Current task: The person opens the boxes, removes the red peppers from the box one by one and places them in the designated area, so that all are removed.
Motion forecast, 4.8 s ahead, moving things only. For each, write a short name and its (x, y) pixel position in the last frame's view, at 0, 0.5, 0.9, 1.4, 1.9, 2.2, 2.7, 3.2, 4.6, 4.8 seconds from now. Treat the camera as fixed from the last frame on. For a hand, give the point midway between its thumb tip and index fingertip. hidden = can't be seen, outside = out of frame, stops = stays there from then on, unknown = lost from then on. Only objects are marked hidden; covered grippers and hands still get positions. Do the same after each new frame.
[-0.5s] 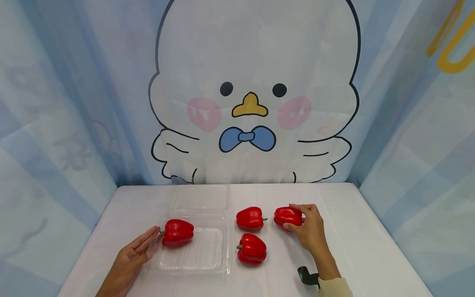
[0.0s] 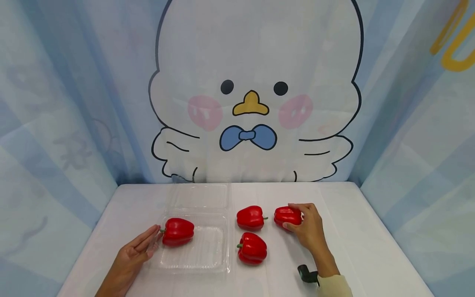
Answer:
right hand: (289, 212) (288, 211) (281, 205) (265, 206) (249, 208) (238, 209) (222, 212) (209, 217) (178, 227) (176, 228)

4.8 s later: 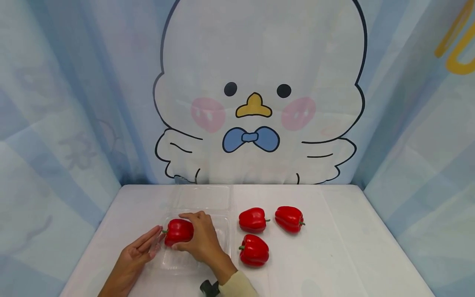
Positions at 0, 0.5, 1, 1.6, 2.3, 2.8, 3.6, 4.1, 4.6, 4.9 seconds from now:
red bell pepper: (180, 232) (179, 232) (179, 230) (187, 229) (201, 229) (214, 227) (233, 228) (243, 230) (262, 233) (272, 234)
right hand: (179, 229) (178, 230) (179, 228) (187, 226) (200, 226) (213, 225) (233, 225) (243, 228) (262, 230) (272, 231)

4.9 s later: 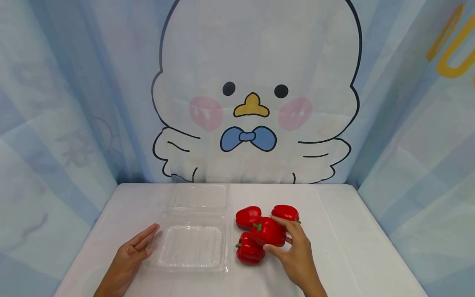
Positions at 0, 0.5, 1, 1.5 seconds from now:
red bell pepper: (269, 232) (282, 236) (294, 241) (294, 246)
right hand: (269, 229) (282, 232) (293, 237) (294, 241)

